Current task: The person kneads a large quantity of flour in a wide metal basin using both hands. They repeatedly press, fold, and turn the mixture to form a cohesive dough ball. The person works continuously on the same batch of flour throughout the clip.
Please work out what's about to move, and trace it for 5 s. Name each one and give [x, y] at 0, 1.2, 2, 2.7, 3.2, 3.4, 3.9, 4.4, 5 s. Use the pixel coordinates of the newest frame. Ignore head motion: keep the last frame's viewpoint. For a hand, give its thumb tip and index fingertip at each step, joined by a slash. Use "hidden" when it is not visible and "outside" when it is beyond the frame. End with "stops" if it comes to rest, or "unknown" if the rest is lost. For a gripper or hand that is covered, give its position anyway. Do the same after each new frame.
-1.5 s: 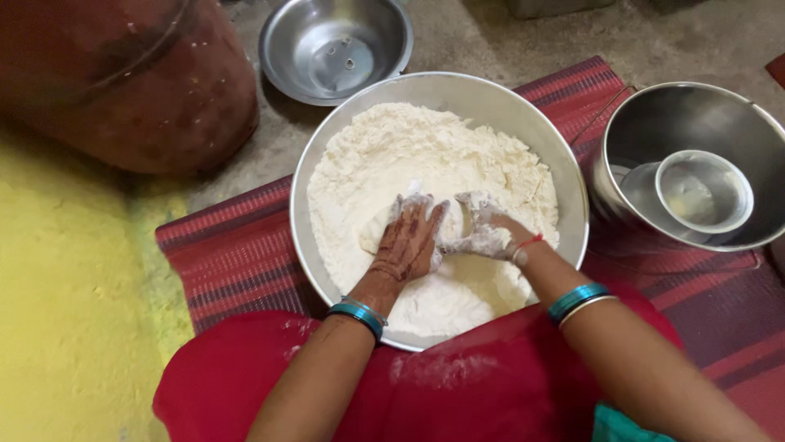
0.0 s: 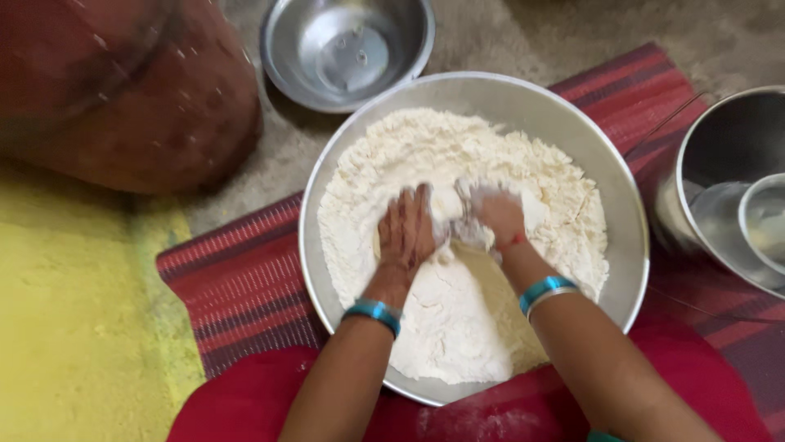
lump of white dough: [446, 221] [482, 266] [455, 277] [465, 255] [465, 229] [471, 227] [494, 260] [459, 260] [462, 227]
left hand: [450, 229]/[423, 183] [494, 286]/[493, 258] [474, 251]/[453, 212] [474, 254]/[455, 205] [469, 214]/[449, 184] [472, 207]/[451, 187] [485, 296]/[482, 241] [450, 272]/[463, 230] [443, 213]/[452, 178]
right hand: [476, 211]/[471, 192] [521, 288]/[469, 228] [492, 306]/[466, 252] [500, 247]/[496, 226] [484, 222]/[495, 198] [488, 208]/[498, 184] [518, 286]/[497, 220] [473, 273]/[481, 240] [464, 222]/[477, 191]

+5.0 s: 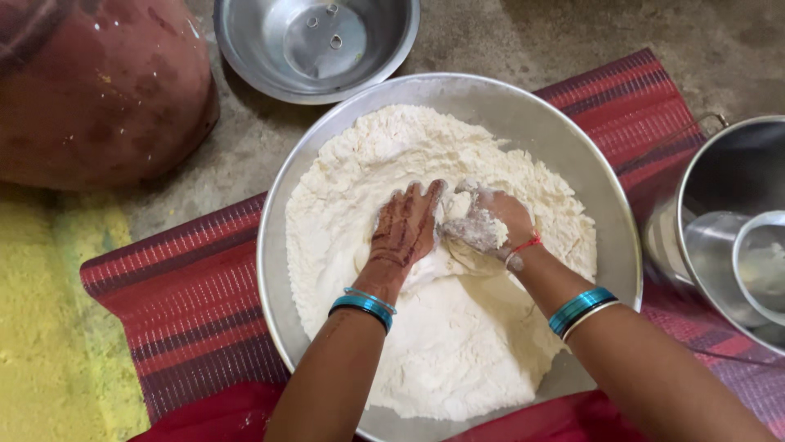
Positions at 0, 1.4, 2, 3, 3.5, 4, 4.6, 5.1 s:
lump of white dough: [446, 233] [426, 263] [427, 233] [436, 260] [433, 246] [442, 240] [437, 253] [452, 282]
left hand: [425, 218]/[436, 180] [429, 266]/[423, 230] [426, 199]/[419, 185] [404, 285]/[422, 231] [407, 217]/[408, 183] [420, 210]/[430, 190] [466, 304]/[518, 283] [463, 286]/[439, 227]
right hand: [448, 229]/[462, 194] [457, 251]/[443, 227] [458, 184]/[459, 179] [449, 291]/[447, 220] [439, 268]/[456, 199] [440, 260]/[460, 219] [465, 215]/[452, 212] [479, 257]/[459, 235]

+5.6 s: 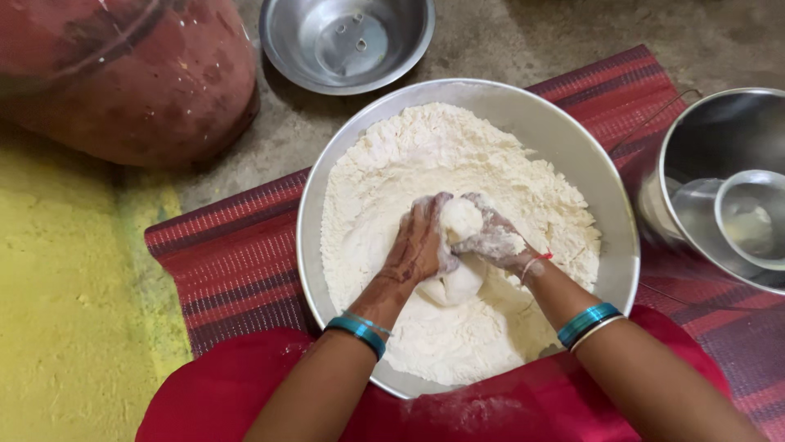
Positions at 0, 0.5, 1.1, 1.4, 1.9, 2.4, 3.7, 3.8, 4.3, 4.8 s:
lump of white dough: [456, 248] [451, 232] [452, 236] [471, 253] [452, 242] [452, 229] [444, 237] [444, 232] [455, 232] [458, 239]
left hand: [455, 259]/[444, 193] [443, 212]/[436, 167] [446, 237]/[427, 184] [464, 284]/[461, 228] [436, 220]/[442, 184] [433, 192]/[443, 164] [441, 252]/[431, 180] [443, 243]/[431, 176] [440, 204]/[442, 168] [434, 229]/[445, 194]
right hand: [458, 246]/[467, 190] [451, 209]/[471, 170] [465, 215]/[468, 179] [484, 268]/[475, 202] [448, 235]/[463, 183] [441, 206]/[466, 167] [432, 234]/[458, 168] [436, 223]/[455, 169] [451, 201]/[467, 168] [459, 225]/[466, 166]

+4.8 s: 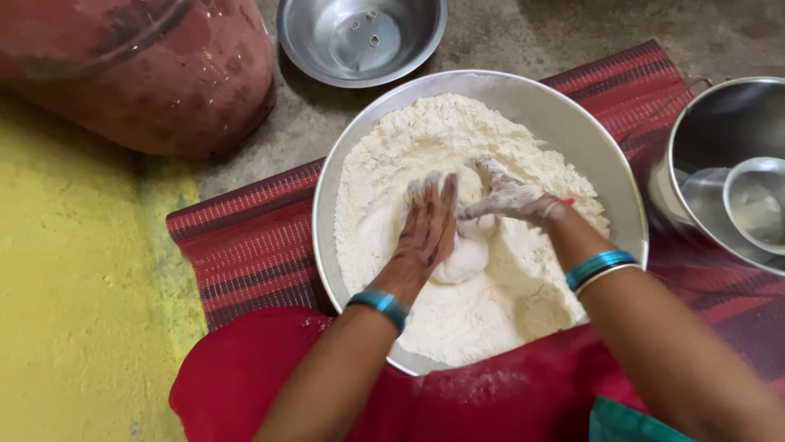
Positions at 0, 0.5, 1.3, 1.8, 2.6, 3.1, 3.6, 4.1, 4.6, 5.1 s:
lump of white dough: [464, 231] [463, 247] [446, 228] [453, 208] [467, 252] [459, 224] [455, 216] [461, 225] [455, 237] [452, 214]
left hand: [440, 221]/[451, 186] [461, 283]/[445, 210] [446, 224]/[424, 175] [448, 203]/[422, 156] [467, 279]/[462, 214] [453, 227]/[448, 184] [460, 198]/[443, 156] [456, 238]/[450, 189] [445, 259]/[456, 212] [434, 224]/[440, 174]
right hand: [464, 216]/[472, 160] [492, 259]/[468, 211] [477, 202]/[483, 211] [468, 198]/[480, 170] [483, 275]/[478, 223] [487, 221]/[474, 193] [488, 198]/[482, 180] [485, 222]/[483, 204] [473, 257]/[475, 236] [462, 221]/[470, 172]

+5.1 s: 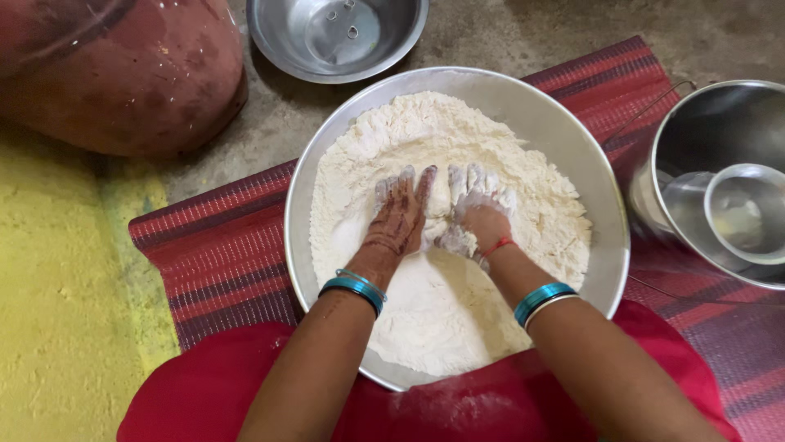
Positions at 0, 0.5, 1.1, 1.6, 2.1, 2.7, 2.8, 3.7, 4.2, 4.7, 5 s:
lump of white dough: [437, 214] [445, 186] [442, 248] [445, 224] [443, 206] [460, 227] [463, 236] [435, 218] [438, 214] [443, 254] [437, 249]
left hand: [418, 224]/[424, 172] [424, 177]/[427, 132] [421, 284]/[422, 232] [430, 222]/[437, 183] [432, 179]/[430, 146] [441, 227]/[445, 191] [440, 258]/[449, 215] [444, 214]/[421, 164] [439, 211]/[416, 170] [428, 261]/[425, 212] [432, 265]/[419, 214]
right hand: [447, 220]/[455, 170] [460, 186]/[471, 140] [453, 271]/[458, 205] [455, 235]/[461, 201] [453, 190]/[459, 164] [450, 236]/[447, 183] [460, 236]/[451, 194] [452, 187]/[450, 179] [462, 188]/[464, 182] [454, 270]/[443, 237] [454, 248]/[451, 239]

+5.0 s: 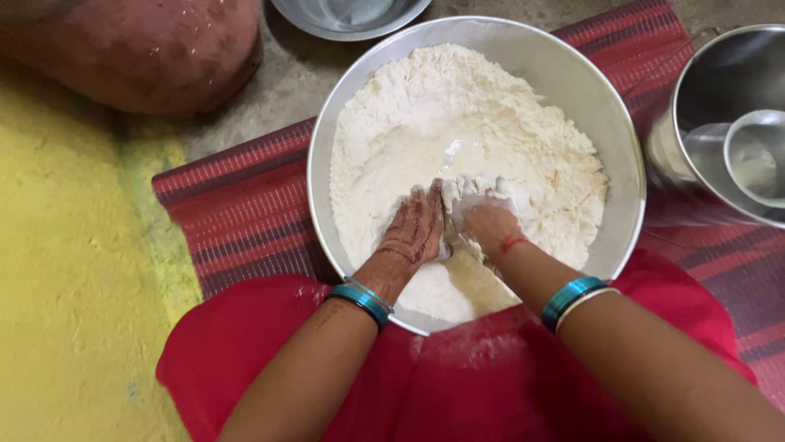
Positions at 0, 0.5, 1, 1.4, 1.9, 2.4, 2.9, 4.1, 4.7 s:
lump of white dough: [449, 226] [448, 208] [440, 197] [436, 200] [474, 226] [467, 214] [472, 199] [467, 212] [464, 198]
left hand: [444, 240]/[434, 189] [435, 217]/[429, 172] [431, 181]/[421, 152] [427, 203]/[442, 157] [466, 240]/[472, 195] [463, 208]/[468, 178] [463, 187]/[467, 158] [443, 217]/[470, 173] [440, 192]/[451, 151]
right hand: [466, 226]/[463, 217] [452, 202]/[449, 174] [455, 163]/[462, 170] [455, 211]/[456, 197] [494, 239]/[487, 209] [490, 223]/[490, 193] [476, 191]/[487, 164] [500, 220]/[503, 207] [507, 201]/[510, 190]

